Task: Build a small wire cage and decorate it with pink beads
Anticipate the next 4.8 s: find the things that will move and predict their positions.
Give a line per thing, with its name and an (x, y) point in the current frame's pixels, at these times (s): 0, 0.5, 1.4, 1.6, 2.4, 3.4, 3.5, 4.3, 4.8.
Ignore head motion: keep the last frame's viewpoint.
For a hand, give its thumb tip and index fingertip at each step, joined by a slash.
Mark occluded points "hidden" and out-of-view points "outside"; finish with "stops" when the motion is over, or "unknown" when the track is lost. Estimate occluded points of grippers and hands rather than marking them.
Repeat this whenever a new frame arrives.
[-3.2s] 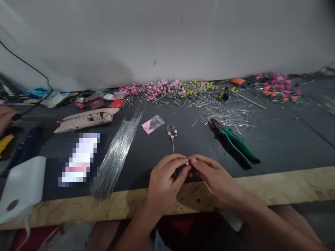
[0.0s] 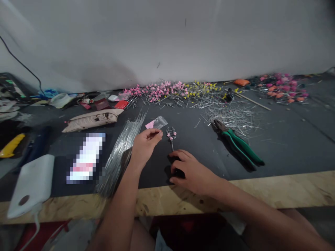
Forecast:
small wire cage on a stem with pink beads: (172, 136) (172, 137) (176, 141) (176, 143) (175, 150) stops
small pink bead: (161, 132) (160, 132) (164, 139) (166, 140) hidden hidden hidden hidden hidden
left hand: (162, 133)/(162, 132) (161, 134)/(160, 132) (165, 139)/(165, 137) (167, 141)/(167, 140) (176, 150)/(176, 150) stops
right hand: (172, 180)/(173, 175) (201, 158)/(190, 148) (187, 143)/(184, 140) (187, 143)/(184, 143) (185, 146)/(181, 147) (179, 150)/(179, 147) stops

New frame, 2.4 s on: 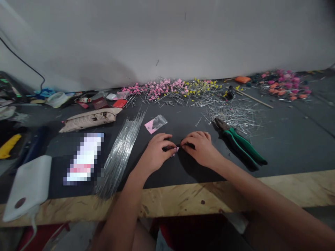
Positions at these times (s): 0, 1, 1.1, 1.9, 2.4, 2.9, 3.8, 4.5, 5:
left hand: (176, 149)/(177, 149) (177, 150)/(177, 149) (177, 150)/(177, 149) (175, 149)/(176, 148) (176, 149)/(176, 148) (175, 149)/(177, 148) (166, 147)/(171, 144) (169, 154)/(175, 149) (171, 153)/(176, 149)
right hand: (185, 146)/(182, 147) (179, 150)/(179, 147) (179, 150)/(179, 147) (178, 150)/(179, 147) (178, 150)/(178, 147) (179, 150)/(178, 147) (178, 150)/(179, 148) (176, 152)/(178, 146) (175, 152)/(178, 146)

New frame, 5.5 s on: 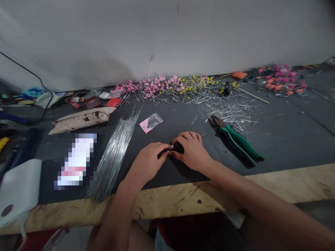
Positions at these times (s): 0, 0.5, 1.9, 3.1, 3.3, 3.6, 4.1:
small wire cage on a stem with pink beads: (170, 149) (171, 148) (171, 147) (168, 148) (168, 147) (168, 148) (164, 145)
left hand: (167, 152)/(173, 149) (167, 152)/(174, 149) (168, 152)/(173, 149) (160, 156)/(162, 143) (160, 155)/(162, 142) (159, 154)/(162, 142) (156, 152)/(160, 142)
right hand: (171, 152)/(174, 145) (172, 152)/(173, 145) (172, 152)/(173, 143) (203, 141)/(198, 136) (204, 141)/(199, 137) (204, 143)/(202, 143) (200, 141)/(198, 140)

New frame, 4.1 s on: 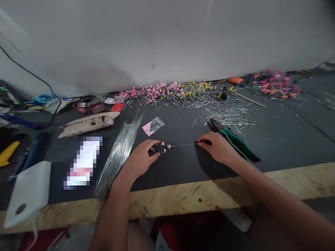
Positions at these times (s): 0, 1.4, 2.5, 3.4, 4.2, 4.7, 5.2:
small pink bead: hidden hidden hidden (178, 159) (180, 160) (179, 160) (171, 154)
left hand: (159, 153)/(162, 144) (151, 145)/(152, 140) (163, 153)/(167, 151) (175, 159)/(177, 159) (180, 162)/(182, 161) (181, 165)/(182, 160) (171, 157)/(171, 154)
right hand: (200, 143)/(198, 142) (199, 147)/(197, 147) (197, 147)/(197, 148) (181, 161)/(176, 158) (181, 158)/(181, 166) (181, 158)/(182, 166) (183, 157)/(181, 161)

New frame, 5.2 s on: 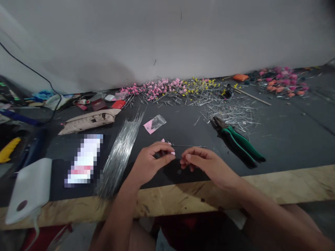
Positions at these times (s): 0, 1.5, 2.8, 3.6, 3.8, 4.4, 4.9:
left hand: (173, 156)/(174, 153) (164, 147)/(164, 146) (162, 146)/(162, 147) (163, 147)/(162, 145) (161, 147)/(160, 140) (157, 146)/(157, 135) (158, 146)/(159, 135)
right hand: (186, 156)/(183, 160) (201, 148)/(197, 149) (200, 149)/(197, 150) (206, 150)/(202, 148) (208, 149)/(204, 147) (202, 149)/(199, 146) (201, 147)/(199, 148)

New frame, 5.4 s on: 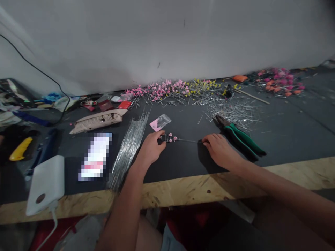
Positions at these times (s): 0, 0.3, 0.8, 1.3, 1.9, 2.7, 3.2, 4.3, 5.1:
small wire cage on a stem with pink beads: (172, 138) (172, 137) (179, 123) (199, 90) hidden hidden hidden hidden hidden
small clear zip bag with pink contents: (160, 123) (160, 123) (160, 123) (160, 123) (161, 123) (174, 133) (191, 143) (194, 156) (191, 158)
left hand: (164, 142)/(166, 132) (164, 142)/(166, 133) (160, 136)/(160, 127) (161, 135)/(163, 129) (158, 135)/(158, 128) (172, 139)/(173, 136) (193, 151)/(193, 145) (188, 147)/(189, 158) (187, 147)/(186, 155)
right hand: (206, 143)/(203, 144) (206, 143)/(203, 144) (212, 129)/(209, 130) (218, 97)/(217, 97) (208, 93)/(211, 96) (191, 127)/(190, 127) (200, 134)/(196, 139) (200, 147)/(203, 152) (198, 149)/(195, 148)

